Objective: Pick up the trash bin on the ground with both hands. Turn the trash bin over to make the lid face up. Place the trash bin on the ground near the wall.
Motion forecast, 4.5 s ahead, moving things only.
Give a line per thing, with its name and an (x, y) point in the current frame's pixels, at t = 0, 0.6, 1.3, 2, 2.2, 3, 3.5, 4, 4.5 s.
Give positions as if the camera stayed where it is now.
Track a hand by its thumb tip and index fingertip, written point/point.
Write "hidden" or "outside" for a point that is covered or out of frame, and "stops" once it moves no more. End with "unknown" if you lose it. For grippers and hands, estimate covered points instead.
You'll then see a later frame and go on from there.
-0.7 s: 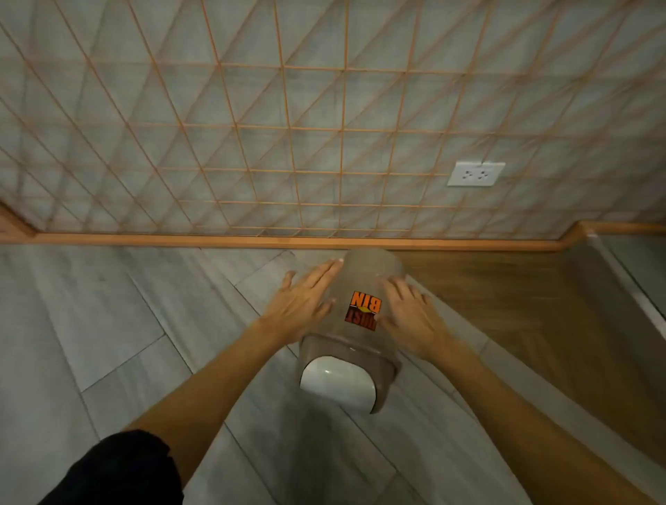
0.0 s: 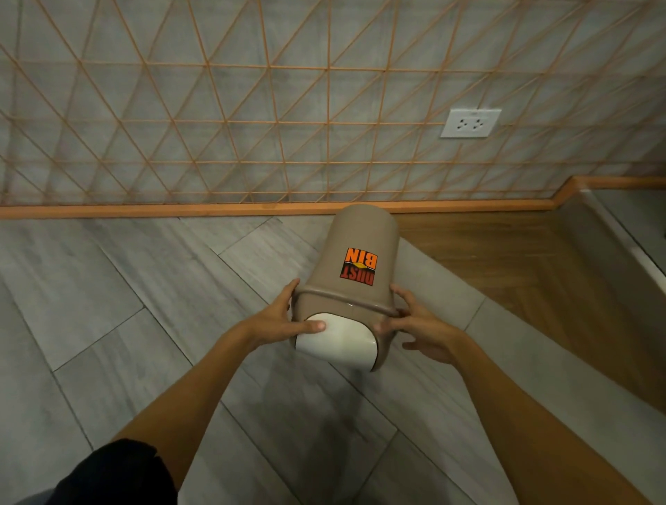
taupe trash bin with white swing lid: (351, 285) (354, 287) (360, 273) (365, 281) (364, 281) (361, 263) (355, 236) (350, 208) (346, 192)
left hand: (325, 325)/(299, 279) (323, 352)/(306, 291) (336, 217)/(311, 227) (343, 192)/(321, 234) (340, 192)/(307, 220) (364, 307)/(333, 253) (360, 262)/(315, 211) (357, 223)/(318, 176) (355, 200)/(314, 155)
right hand: (375, 331)/(389, 288) (377, 346)/(397, 304) (391, 246)/(413, 208) (400, 210)/(396, 227) (402, 208)/(409, 216) (369, 319)/(410, 254) (364, 272)/(402, 210) (359, 229)/(393, 173) (357, 206)/(387, 151)

